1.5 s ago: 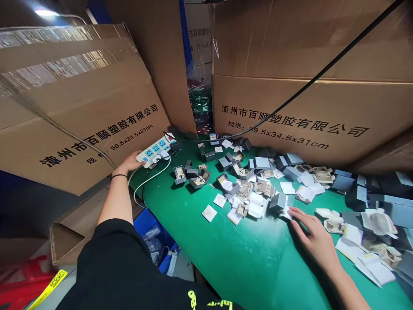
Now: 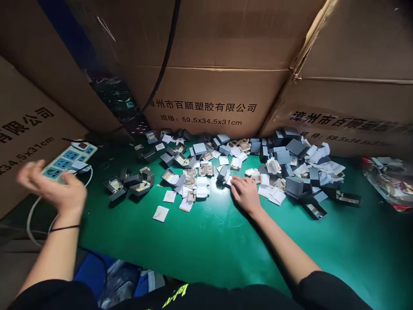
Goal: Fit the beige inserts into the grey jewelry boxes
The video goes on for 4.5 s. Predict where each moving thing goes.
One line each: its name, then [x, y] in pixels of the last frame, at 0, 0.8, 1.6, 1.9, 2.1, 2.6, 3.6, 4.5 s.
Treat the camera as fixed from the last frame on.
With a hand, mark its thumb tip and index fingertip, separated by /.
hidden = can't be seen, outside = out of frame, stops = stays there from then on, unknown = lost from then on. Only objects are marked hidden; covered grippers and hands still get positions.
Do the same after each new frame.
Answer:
left hand: [96, 175]/[73, 159] [210, 183]/[210, 185] [213, 199]/[214, 185] [211, 206]/[212, 187] [199, 186]/[195, 172] [132, 188]/[125, 190] [132, 186]/[126, 184] [170, 160]/[172, 155]
right hand: [232, 186]/[229, 183] [238, 185]/[234, 183] stops

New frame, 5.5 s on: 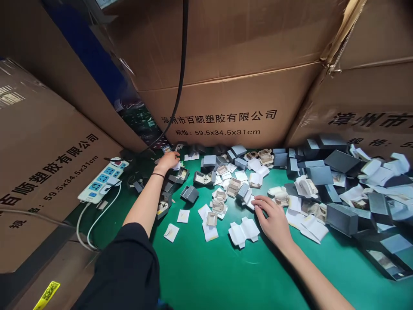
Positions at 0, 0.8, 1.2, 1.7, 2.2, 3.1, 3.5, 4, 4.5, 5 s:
small green candy wrapper: hidden [209, 178] [253, 207] [258, 213] [256, 219] [263, 244] [248, 229] hidden hidden hidden
left hand: [180, 162]/[180, 157] [208, 176]/[210, 173] [252, 213]/[253, 205] [255, 228]/[255, 218] [257, 231]/[258, 230] [251, 240]/[250, 243] [247, 233]/[240, 231] unknown
right hand: [257, 206]/[251, 205] [259, 207]/[253, 205] [263, 221]/[262, 215] [270, 244]/[261, 247] [262, 237]/[260, 239] [268, 253]/[272, 268] [268, 263]/[276, 261] unknown

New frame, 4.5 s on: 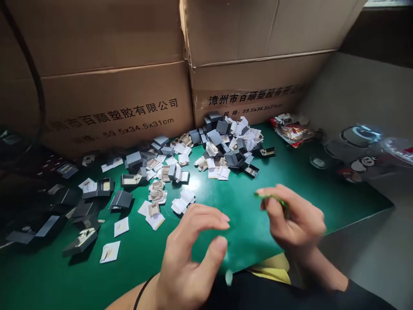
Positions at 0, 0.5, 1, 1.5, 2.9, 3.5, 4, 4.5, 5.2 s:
small green candy wrapper: hidden hidden [314, 182] [315, 179] [315, 170] stops
left hand: [220, 252]/[225, 242] [187, 204]/[190, 208] [164, 203]/[167, 205] [170, 204]/[172, 206] [177, 176]/[176, 167] [182, 180]/[181, 166] stops

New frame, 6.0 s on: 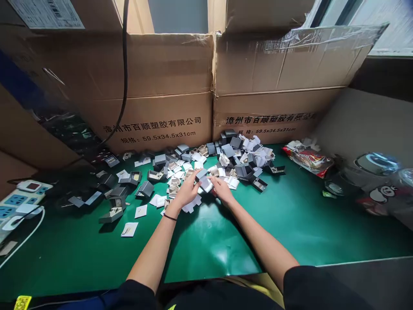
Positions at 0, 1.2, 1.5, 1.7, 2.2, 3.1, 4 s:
grey hinged jewelry box: [203, 180] [210, 183] [209, 185] [209, 185] [209, 186] [219, 187] [235, 172]
right hand: [211, 178]/[207, 179] [211, 180]/[215, 188] [212, 179]/[213, 185] [211, 182]/[213, 185] [212, 183]/[211, 185] [217, 190]/[216, 190] [232, 173]/[229, 167]

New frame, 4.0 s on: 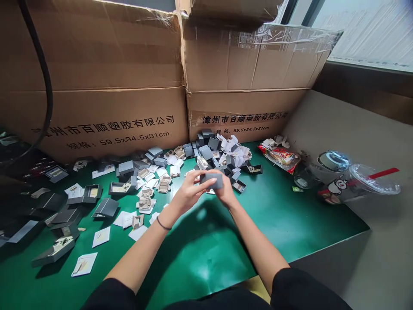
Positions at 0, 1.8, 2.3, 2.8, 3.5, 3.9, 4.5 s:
grey hinged jewelry box: [106, 209] [106, 209] [106, 209] [106, 209] [183, 193] [179, 197] [176, 196]
left hand: [204, 187]/[215, 181] [116, 210]/[103, 211] [83, 215]/[31, 217] [136, 196]/[133, 191] [171, 206]/[178, 196] [170, 196]/[174, 190] [171, 197]/[172, 192]

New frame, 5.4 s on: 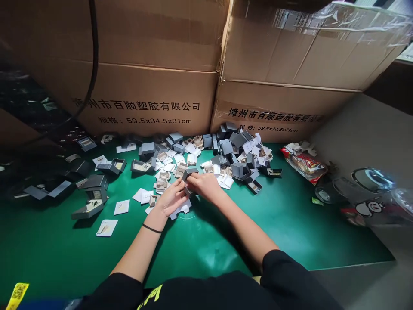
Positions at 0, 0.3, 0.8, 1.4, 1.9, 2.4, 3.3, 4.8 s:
grey hinged jewelry box: [189, 179] [155, 168] [143, 173] [116, 177] [155, 182] [192, 172] [200, 175] [200, 174]
white unfolded box liner: [181, 208] [181, 208] [190, 190] [189, 190] [189, 190] hidden hidden hidden
left hand: [186, 183]/[185, 181] [151, 171]/[158, 166] [135, 177]/[142, 169] [101, 183]/[115, 174] [147, 178]/[156, 175] [187, 170]/[191, 166] [193, 171]/[197, 171] [195, 172]/[197, 168]
right hand: [188, 183]/[189, 184] [186, 184]/[181, 184] [190, 195]/[187, 184] [144, 201]/[143, 194] [191, 175]/[192, 173] [213, 167]/[217, 164] [209, 171]/[208, 174] [209, 175]/[202, 167]

